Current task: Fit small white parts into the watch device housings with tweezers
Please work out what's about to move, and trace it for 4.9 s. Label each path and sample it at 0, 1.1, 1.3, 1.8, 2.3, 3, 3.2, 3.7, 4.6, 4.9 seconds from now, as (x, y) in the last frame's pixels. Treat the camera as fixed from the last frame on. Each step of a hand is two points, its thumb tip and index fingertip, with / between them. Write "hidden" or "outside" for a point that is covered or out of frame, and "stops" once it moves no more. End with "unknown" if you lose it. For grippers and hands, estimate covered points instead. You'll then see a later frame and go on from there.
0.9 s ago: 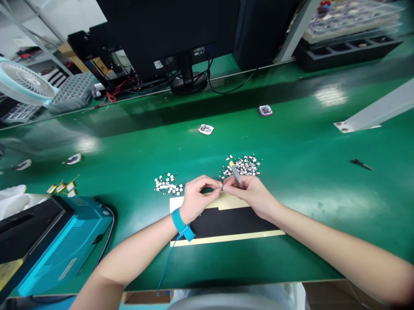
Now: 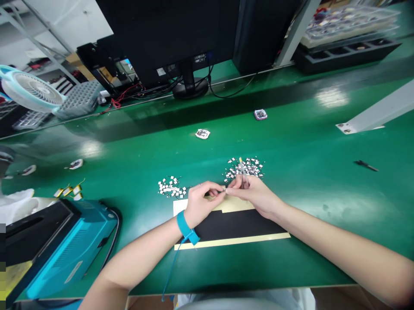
metal tweezers with white tips: (243, 172) (226, 205) (223, 219) (220, 221) (220, 222) (227, 209) (237, 185) (235, 184) (240, 181) (240, 180)
small white part: hidden hidden hidden (219, 183) (223, 191) (218, 189) (222, 193) (223, 196) stops
left hand: (225, 193)/(223, 192) (170, 177)/(173, 178) (169, 173)/(175, 173) (212, 186)/(220, 184) (219, 193)/(227, 190) (219, 192)/(220, 185) (220, 196)/(224, 189) (221, 198)/(224, 195) (224, 200)/(224, 196) (226, 202)/(226, 195)
right hand: (226, 190)/(237, 190) (222, 218)/(226, 211) (224, 221)/(221, 213) (233, 217)/(227, 214) (237, 215)/(225, 214) (231, 207)/(228, 207) (226, 196)/(228, 198) (224, 197)/(228, 200) (225, 199)/(236, 202) (227, 197)/(227, 192)

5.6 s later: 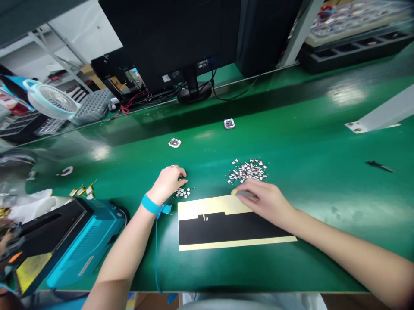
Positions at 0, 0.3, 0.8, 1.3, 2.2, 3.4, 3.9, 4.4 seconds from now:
metal tweezers with white tips: (246, 195) (230, 216) (225, 224) (224, 221) (236, 182) (242, 181) (246, 174) (233, 230)
small white part: hidden hidden (223, 189) (220, 189) (224, 193) (226, 198) (233, 189) hidden
left hand: (184, 179)/(186, 179) (192, 176)/(192, 179) (225, 191)/(222, 183) (224, 191)/(225, 186) (224, 196)/(230, 190) (227, 200)/(228, 187) (229, 200)/(228, 187) (226, 198)/(232, 199)
right hand: (241, 193)/(237, 195) (233, 216)/(226, 215) (235, 222)/(225, 214) (231, 219)/(228, 217) (228, 193)/(232, 199) (227, 197)/(236, 198) (232, 187)/(240, 187) (227, 211)/(232, 215)

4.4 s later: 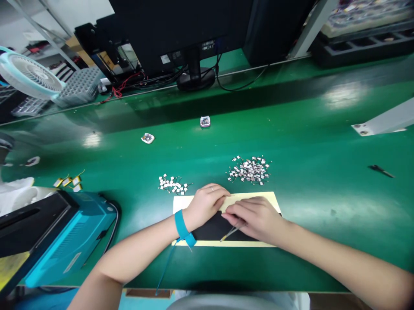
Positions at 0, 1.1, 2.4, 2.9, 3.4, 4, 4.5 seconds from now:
metal tweezers with white tips: (232, 231) (221, 216) (238, 179) (243, 174) (254, 184) (252, 185) (260, 182)
white watch housing: (148, 138) (148, 138) (148, 138) (148, 138) (148, 138) (130, 141) (157, 148)
left hand: (225, 196)/(231, 197) (222, 188)/(228, 185) (224, 195)/(226, 183) (228, 197)/(225, 184) (190, 163)/(192, 157) (138, 145)/(133, 136) (158, 154)/(157, 141)
right hand: (226, 211)/(231, 215) (226, 217)/(225, 215) (223, 194)/(229, 196) (227, 193)/(232, 191) (245, 183)/(244, 181) (244, 180)/(240, 183) (248, 178)/(252, 185)

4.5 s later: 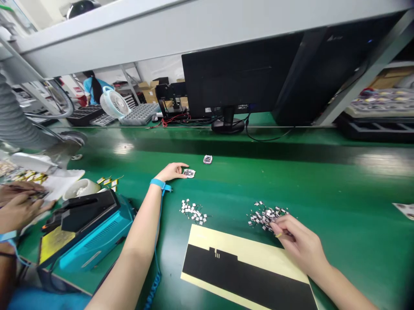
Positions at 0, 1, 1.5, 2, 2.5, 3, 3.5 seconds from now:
metal tweezers with white tips: (286, 235) hidden (280, 251) (321, 258) (330, 269) (320, 272) (312, 275)
white watch housing: (189, 173) hidden (250, 197) (251, 203) hidden (261, 212) hidden
left hand: (187, 178)/(189, 166) (226, 210)/(230, 168) (225, 217)/(242, 203) (236, 233)/(228, 235) (247, 245)/(236, 247) (248, 249)/(242, 247) (255, 265)/(241, 238)
right hand: (273, 227)/(277, 236) (328, 253)/(346, 242) (276, 295)/(267, 286) (318, 265)/(301, 258) unknown

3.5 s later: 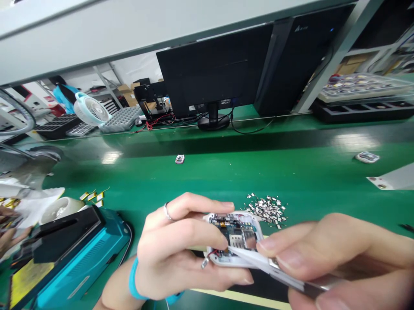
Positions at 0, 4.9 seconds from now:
white watch housing: (234, 238) (179, 145)
left hand: (245, 275)/(228, 246) (182, 152)/(170, 135)

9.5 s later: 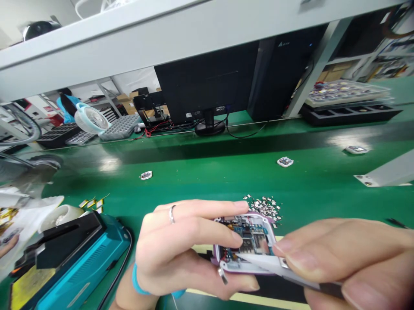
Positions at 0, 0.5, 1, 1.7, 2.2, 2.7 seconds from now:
metal tweezers with white tips: hidden hidden hidden (326, 252) (293, 211) (287, 238)
purple watch housing: (245, 244) (244, 243) (242, 232) (241, 223) (183, 170) (175, 172)
left hand: (249, 266)/(238, 244) (239, 265)/(233, 248) (241, 255)/(231, 239) (242, 248)/(233, 232) (187, 174)/(182, 175) (178, 175)/(175, 174)

